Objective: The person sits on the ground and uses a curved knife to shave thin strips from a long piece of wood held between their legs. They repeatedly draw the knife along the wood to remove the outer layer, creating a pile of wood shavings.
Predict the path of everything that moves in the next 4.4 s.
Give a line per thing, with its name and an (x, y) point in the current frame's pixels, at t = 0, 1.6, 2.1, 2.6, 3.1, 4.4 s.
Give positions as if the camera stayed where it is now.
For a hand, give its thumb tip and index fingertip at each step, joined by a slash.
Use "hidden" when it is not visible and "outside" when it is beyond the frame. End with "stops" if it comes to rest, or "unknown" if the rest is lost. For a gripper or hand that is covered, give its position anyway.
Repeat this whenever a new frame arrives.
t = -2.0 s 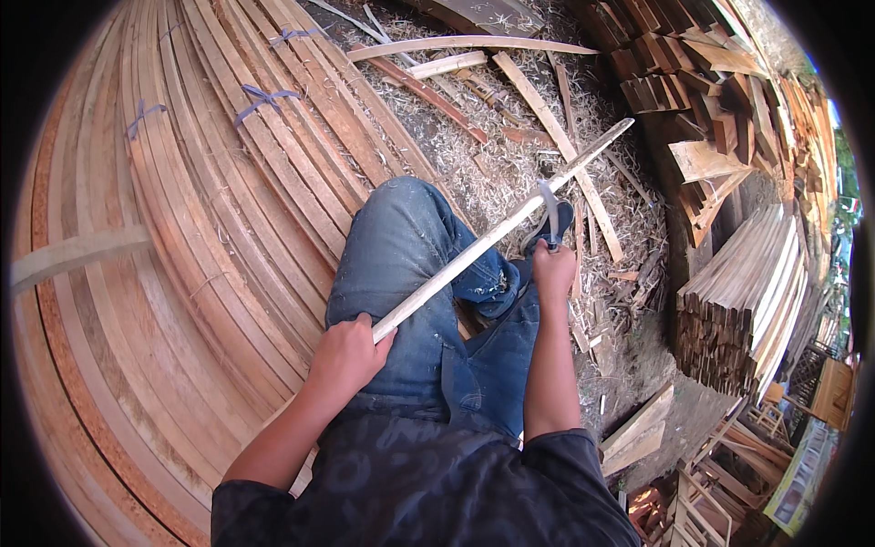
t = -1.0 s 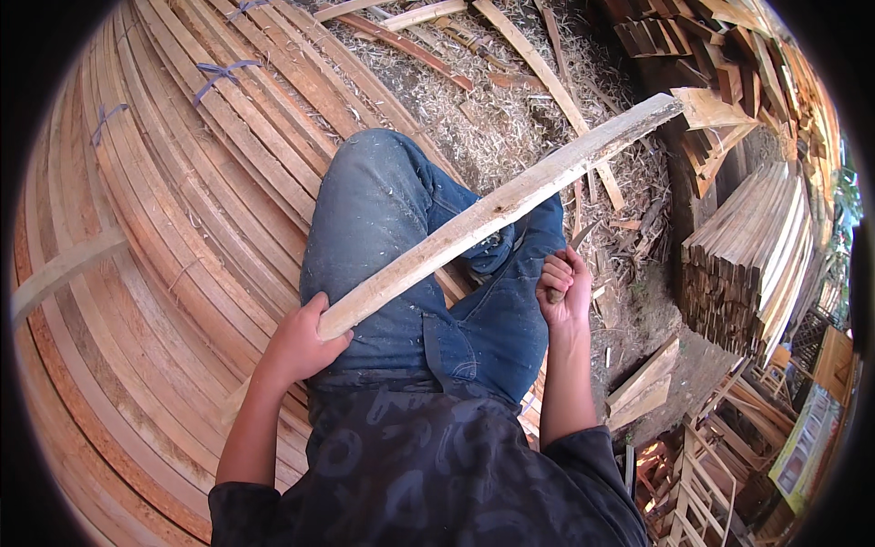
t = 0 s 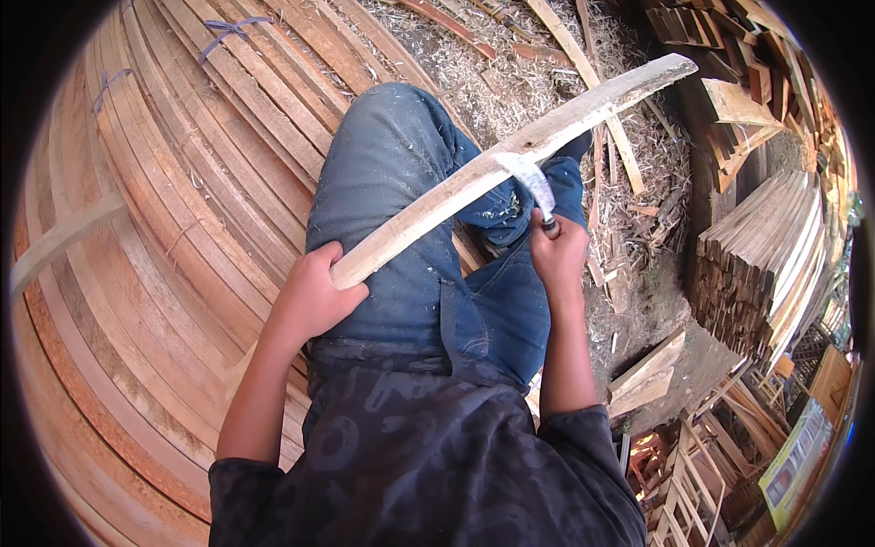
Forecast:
long pale wooden slat: (469, 183) (457, 175) (461, 176) (463, 176) (455, 176) (457, 168)
curved knife: (539, 189) (533, 161) (545, 155) (628, 180) (516, 175) (511, 170)
left hand: (357, 285)/(337, 275) (368, 269)/(352, 274) (375, 269)/(357, 270) (376, 266)/(357, 263) (373, 266)/(353, 261) (379, 260)/(361, 258)
right hand: (541, 214)/(550, 231) (532, 199)/(536, 207) (541, 195)/(547, 203) (606, 204)/(608, 225) (537, 203)/(541, 204) (512, 205)/(517, 208)

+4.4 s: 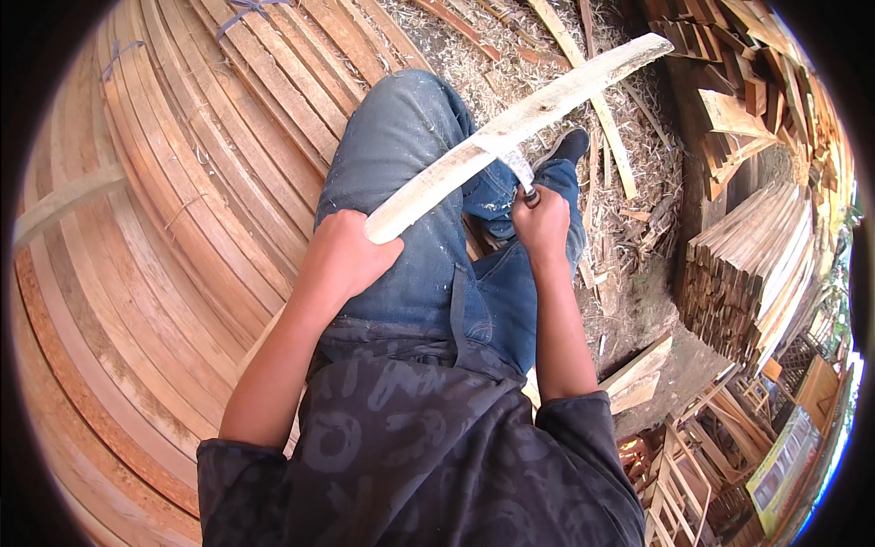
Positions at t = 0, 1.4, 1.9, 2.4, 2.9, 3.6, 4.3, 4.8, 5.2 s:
long pale wooden slat: (472, 156) (465, 133) (458, 149) (466, 145) (473, 138) (489, 123) (481, 122) (472, 118) (480, 121)
curved knife: (518, 164) (527, 193) (457, 188) (473, 182) (564, 133) (553, 127) (544, 122) (480, 129) (504, 156)
left hand: (389, 241)/(369, 239) (377, 232)/(361, 245) (384, 233)/(361, 247) (383, 229)/(359, 243) (387, 221)/(362, 243) (379, 218)/(359, 246) (375, 210)/(355, 248) (369, 198)/(352, 246) (370, 194)/(355, 250)
right hand: (518, 198)/(522, 201) (511, 218)/(511, 234) (464, 204)/(497, 222) (484, 197)/(505, 224) (557, 152)/(563, 190) (545, 144)/(557, 182) (537, 144)/(545, 183) (487, 145)/(500, 176) (508, 177)/(515, 207)

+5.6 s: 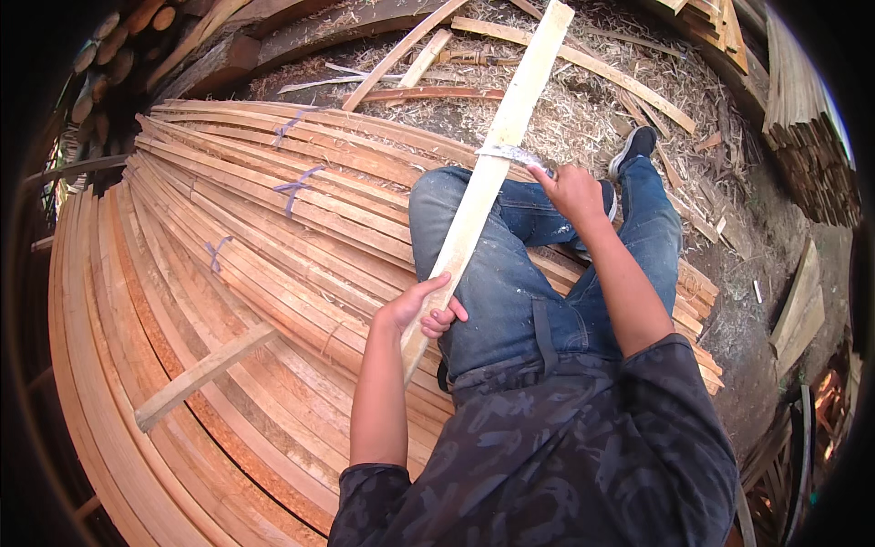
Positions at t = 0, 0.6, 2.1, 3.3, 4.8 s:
long pale wooden slat: (487, 181) (482, 181) (490, 192) (475, 190) (468, 183)
curved knife: (524, 157) (490, 210) (540, 242) (532, 163) (510, 190)
left hand: (448, 272)/(462, 316) (444, 275)/(461, 320) (475, 319)/(450, 322) (482, 301)/(450, 303) (482, 296)/(452, 300)
right hand: (535, 168)/(564, 189) (505, 208)/(540, 218) (556, 258)/(560, 253) (552, 188)/(562, 188) (535, 210)/(541, 207)

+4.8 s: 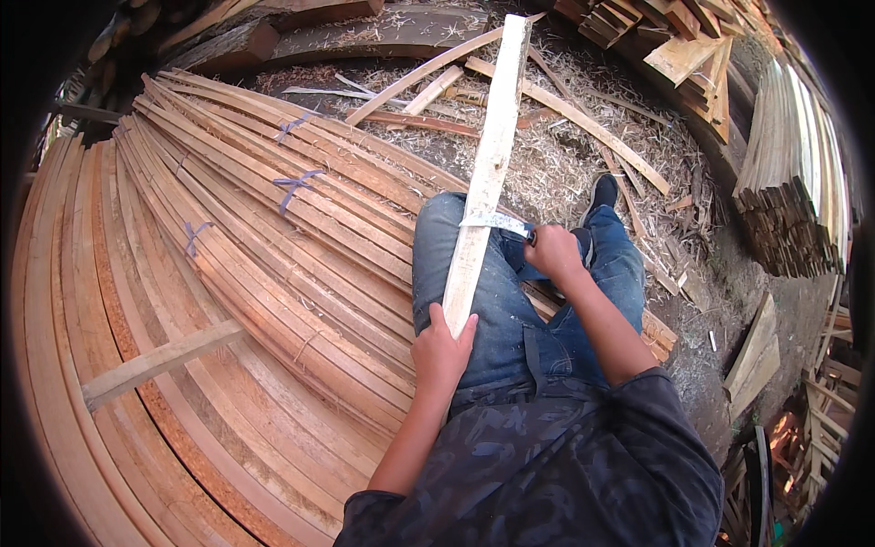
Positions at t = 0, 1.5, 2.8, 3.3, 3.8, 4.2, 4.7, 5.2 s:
long pale wooden slat: (480, 209) (519, 202) (508, 232) (511, 236) (510, 229) (500, 217) (498, 256) (497, 267)
curved knife: (510, 224) (518, 255) (535, 245) (614, 189) (564, 245) (557, 249) (571, 249) (595, 250)
left hand: (477, 317)/(445, 319) (464, 323)/(439, 314) (472, 319)/(446, 304) (473, 320)/(446, 307) (469, 320)/(441, 308) (464, 327)/(438, 325) (447, 348)/(432, 343) (458, 349)/(439, 353)
right hand: (530, 246)/(535, 244) (533, 269)/(539, 270) (541, 275)/(563, 277) (589, 228)/(601, 244) (572, 268)/(581, 276) (575, 275)/(573, 291) (575, 280)/(578, 290) (590, 277)/(584, 282)

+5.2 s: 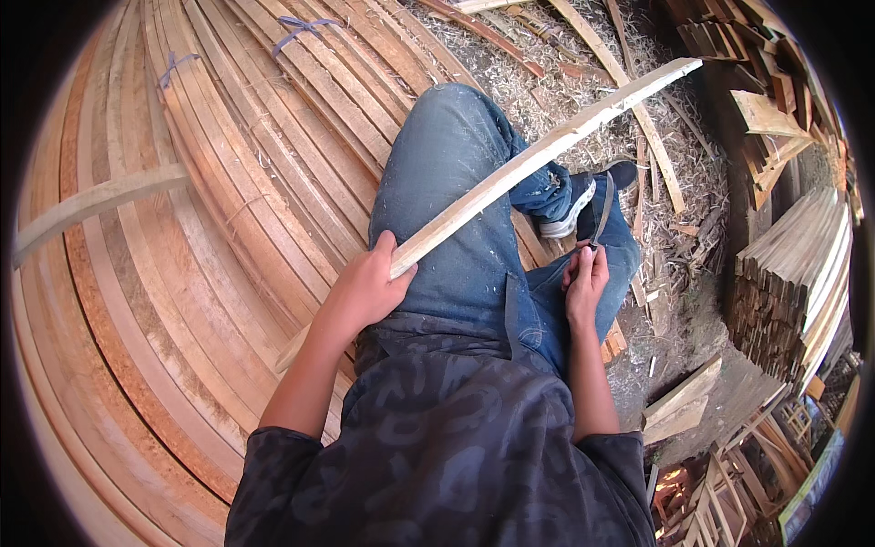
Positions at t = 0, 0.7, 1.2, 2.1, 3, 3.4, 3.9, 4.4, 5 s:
long pale wooden slat: (492, 187) (485, 192) (483, 190) (492, 187) (507, 167) (512, 158) (503, 168) stops
curved knife: (603, 222) (549, 183) (520, 205) (515, 207) (537, 225) (509, 186) (551, 162) (553, 156) (547, 156)
left hand: (412, 263)/(389, 259) (433, 251)/(399, 252) (435, 248)/(399, 252) (437, 243)/(401, 253) (422, 234)/(400, 255) (426, 227)/(397, 256) (435, 232)/(407, 261) (437, 232)/(406, 267) (436, 232)/(406, 260)
right hand: (585, 246)/(575, 248) (549, 216)/(572, 231) (532, 228)/(555, 237) (535, 216)/(564, 227) (540, 250)/(552, 250) (515, 212)/(534, 222) (557, 176)/(581, 196) (555, 173)/(584, 195) (545, 181)/(571, 202)

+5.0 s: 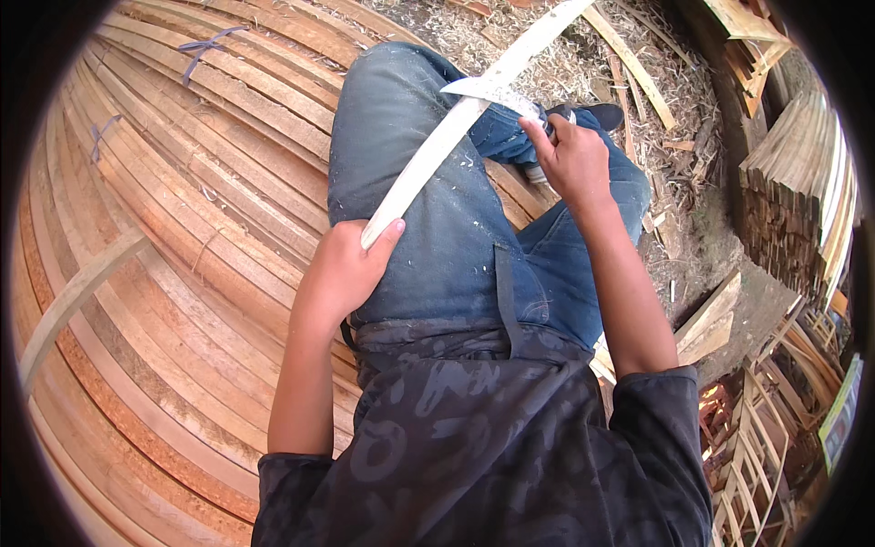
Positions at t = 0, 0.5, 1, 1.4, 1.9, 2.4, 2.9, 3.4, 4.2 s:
long pale wooden slat: (458, 123) (440, 130) (448, 127) (433, 135) (480, 91) (493, 48) (512, 81) (505, 94) (478, 124)
curved knife: (510, 98) (557, 95) (554, 74) (467, 117) (530, 143) (504, 150) (469, 177) (501, 152) (498, 163)
left hand: (399, 222)/(376, 261) (393, 217)/(372, 259) (397, 216)/(376, 258) (398, 210)/(378, 256) (392, 219)/(369, 260) (381, 247)/(346, 249) (402, 253)/(360, 252) (415, 245)/(372, 240) (417, 232)/(369, 230)
right hand: (514, 128)/(551, 145) (556, 119)/(565, 152) (555, 97)/(568, 127) (476, 130)/(515, 139) (527, 161)/(529, 187) (506, 169)/(515, 180) (489, 191)/(501, 195) (526, 169)/(539, 171) (522, 167)/(533, 176)

